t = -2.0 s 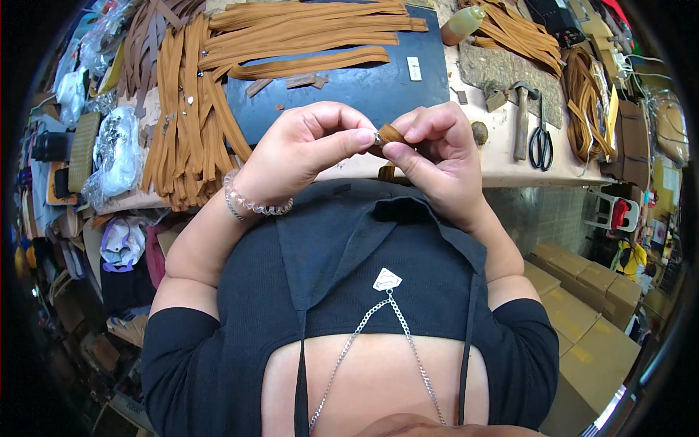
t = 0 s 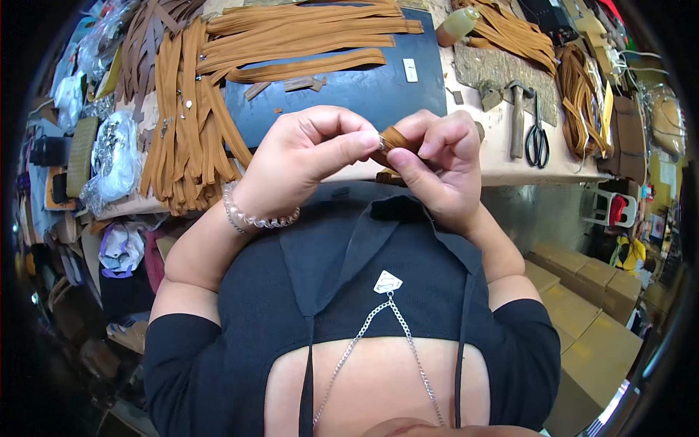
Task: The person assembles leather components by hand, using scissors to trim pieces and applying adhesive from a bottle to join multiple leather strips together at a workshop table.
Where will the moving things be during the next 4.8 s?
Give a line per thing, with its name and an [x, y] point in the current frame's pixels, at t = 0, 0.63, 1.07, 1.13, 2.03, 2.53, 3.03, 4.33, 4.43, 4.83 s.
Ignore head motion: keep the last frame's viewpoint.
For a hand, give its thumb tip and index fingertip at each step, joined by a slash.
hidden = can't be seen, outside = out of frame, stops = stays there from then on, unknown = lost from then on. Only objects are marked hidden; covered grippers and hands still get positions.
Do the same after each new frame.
brown zipper tape: [393, 142] [402, 138] [413, 155] [414, 154] [384, 166] [385, 167] [387, 138] [370, 136] [368, 140] [379, 131]
metal zipper slider: [381, 142] [389, 139] [407, 163] [407, 163] [383, 147] [379, 154] [374, 137] [365, 148] [365, 158] [369, 128]
left hand: [374, 143]/[374, 149] [379, 154]/[375, 140] [390, 169]/[398, 151] [390, 168]/[398, 150] [369, 145]/[364, 143] [369, 145]/[369, 142] [369, 152]/[369, 136] [363, 146]/[365, 131] [359, 148]/[361, 135] [359, 134]/[361, 125]
right hand: [397, 159]/[429, 145] [397, 154]/[430, 163] [400, 158]/[433, 162] [401, 159]/[434, 160] [390, 153]/[384, 134] [387, 158]/[386, 138] [384, 155]/[384, 146] [379, 144]/[385, 140] [376, 148]/[385, 141] [371, 147]/[392, 138]

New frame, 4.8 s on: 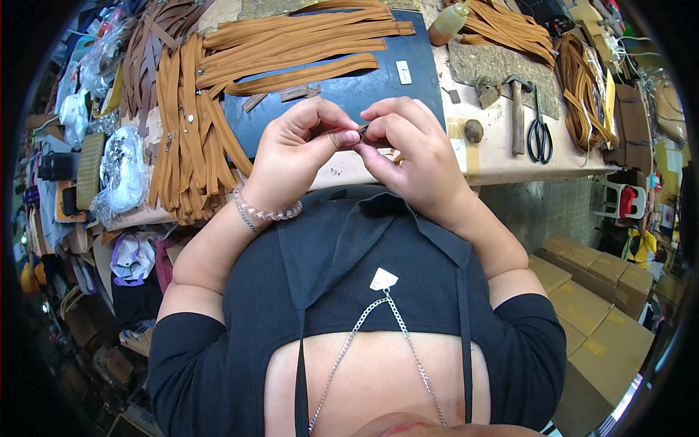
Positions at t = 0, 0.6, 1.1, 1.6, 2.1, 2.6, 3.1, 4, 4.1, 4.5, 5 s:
brown zipper tape: [369, 135] [369, 133] [369, 124] [365, 152] [366, 158] [367, 160] [366, 161] [377, 153] [377, 150] [371, 158] [357, 139]
metal zipper slider: [359, 133] [360, 131] [360, 130] [362, 132] [366, 133] [366, 129] [365, 139] [372, 166] [372, 160] hidden hidden
left hand: [350, 139]/[351, 131] [333, 133]/[344, 126] [337, 128]/[349, 116] [349, 140]/[353, 115] [351, 144]/[347, 142] [355, 136]/[354, 139] [348, 147]/[349, 135] [348, 173]/[350, 160] [347, 172]/[351, 160] [358, 160]/[362, 142] [327, 145]/[347, 139]
right hand: [363, 151]/[383, 142] [361, 141]/[373, 142] [367, 141]/[378, 144] [370, 150]/[377, 155] [367, 150]/[375, 137] [367, 144]/[361, 121] [372, 150]/[363, 124] [368, 188]/[384, 161] [367, 182]/[380, 159] [369, 163]/[377, 152] [364, 147]/[372, 143]

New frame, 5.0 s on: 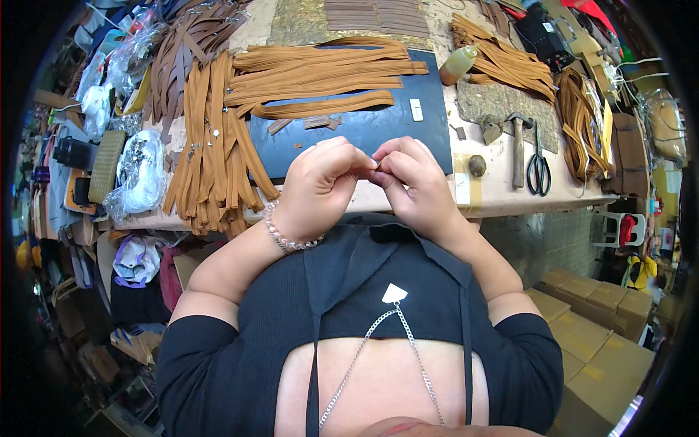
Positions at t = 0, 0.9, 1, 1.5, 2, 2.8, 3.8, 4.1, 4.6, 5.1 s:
brown zipper tape: [375, 167] [378, 142] [378, 149] [374, 154] [333, 114] [374, 121] [373, 157] [375, 160] [380, 157] [360, 172]
metal zipper slider: hidden [377, 172] [378, 172] [375, 179] [342, 116] [357, 154] [370, 147] [371, 147] [362, 137] [330, 94]
left hand: [347, 171]/[366, 167] [360, 138]/[357, 124] [364, 139]/[360, 127] [364, 143]/[355, 135] [270, 32]/[266, 35] [393, 60]/[388, 52] [369, 136]/[350, 139] [371, 129]/[360, 140] [367, 142]/[345, 127] [351, 112]/[336, 54]
right hand: [380, 175]/[388, 172] [377, 184]/[388, 186] [378, 184]/[388, 186] [376, 191]/[386, 192] [375, 172]/[380, 166] [378, 121]/[381, 96] [368, 167]/[363, 153] [372, 171]/[364, 166] [375, 167]/[370, 174] [371, 195]/[371, 177]

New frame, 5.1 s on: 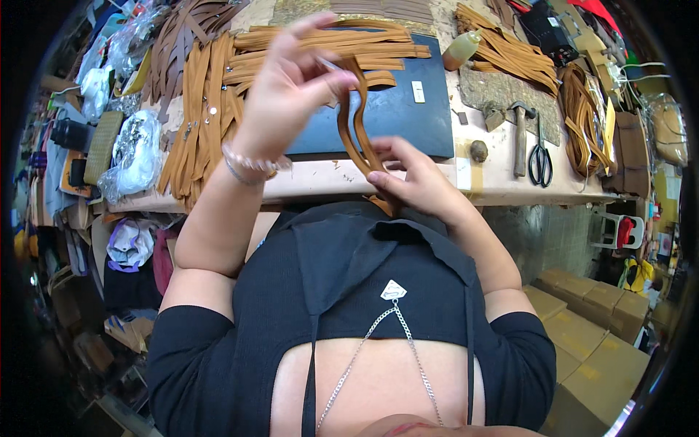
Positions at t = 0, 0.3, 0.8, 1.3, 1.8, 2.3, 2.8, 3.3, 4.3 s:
brown zipper tape: [358, 147] [362, 105] [378, 112] [375, 132] [373, 146] [378, 144] [375, 145] stops
metal zipper slider: [330, 66] hidden hidden hidden [375, 133] [377, 119] [369, 111] [371, 124] [364, 118]
left hand: [351, 83]/[337, 27] [372, 126]/[378, 75] [368, 125]/[366, 86] [370, 133]/[361, 128] [368, 136]/[372, 133] [370, 122]/[374, 123] [363, 122]/[365, 117] [361, 133]/[357, 128] [354, 128]/[351, 121]
right hand: [370, 173]/[370, 156] [371, 140]/[379, 96] [378, 139]/[388, 102] [381, 147]/[393, 113] [383, 154]/[404, 132] [384, 146]/[407, 127] [387, 147]/[412, 129] [382, 147]/[414, 143] [388, 139]/[388, 122]

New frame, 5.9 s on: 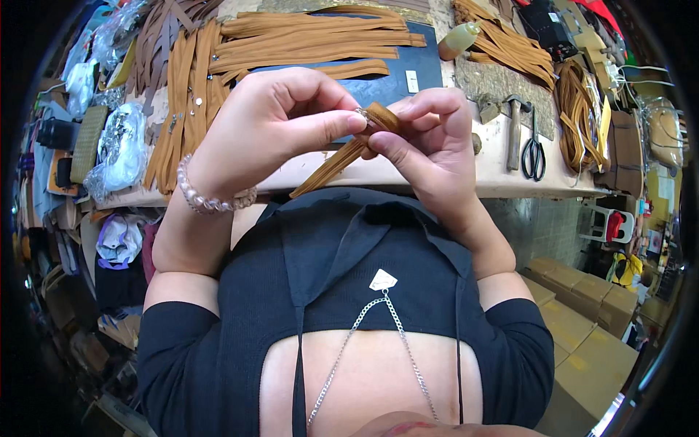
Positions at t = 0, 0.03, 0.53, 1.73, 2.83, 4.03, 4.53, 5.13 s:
brown zipper tape: [366, 137] [363, 138] [396, 109] [392, 86] [402, 109] [439, 141] [458, 167] [446, 175]
metal zipper slider: [362, 114] [360, 114] [384, 107] hidden hidden hidden hidden hidden
black scissors: [534, 144] [534, 144] [534, 144] [534, 144] [534, 144] [534, 141] [537, 148] [502, 202]
left hand: [352, 127]/[347, 120] [351, 125]/[348, 119] [371, 123]/[372, 109] [381, 119]/[377, 133] [337, 170]/[340, 173] [448, 121]/[437, 124] [468, 159]/[452, 156] [450, 167]/[434, 167]
right hand: [375, 147]/[396, 111] [375, 148]/[393, 116] [391, 139]/[404, 120] [431, 75]/[419, 65] [471, 61]/[429, 47] [526, 128]/[534, 126] [529, 151]/[531, 152] [508, 256]/[494, 206]

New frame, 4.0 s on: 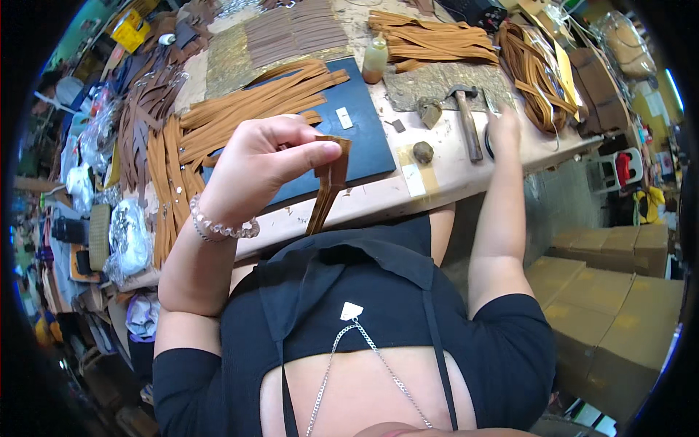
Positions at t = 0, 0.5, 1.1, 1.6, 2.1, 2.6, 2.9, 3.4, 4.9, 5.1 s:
brown zipper tape: [332, 175] [358, 190] [353, 201] [349, 203] [354, 206] [356, 207] [351, 209] [332, 187] [298, 179] [298, 193]
black scissors: [491, 122] [498, 128] [439, 204] [438, 198] [440, 200] [440, 205] [458, 173] [483, 119] stops
left hand: [332, 154]/[328, 160] [364, 180]/[352, 183] [354, 193]/[341, 198] [358, 189]/[339, 197] [363, 191]/[346, 200] [368, 192]/[349, 202] [361, 193]/[345, 205] [347, 156]/[350, 158] [282, 189]/[292, 191] [277, 191]/[283, 187]
right hand: [481, 113]/[490, 107] [492, 134]/[497, 134] [462, 254]/[445, 207] [466, 243]/[452, 205] [455, 249]/[446, 201] [451, 247]/[452, 209] [465, 189]/[460, 183] [449, 114]/[457, 92] [305, 194]/[292, 182] [312, 192]/[304, 185]

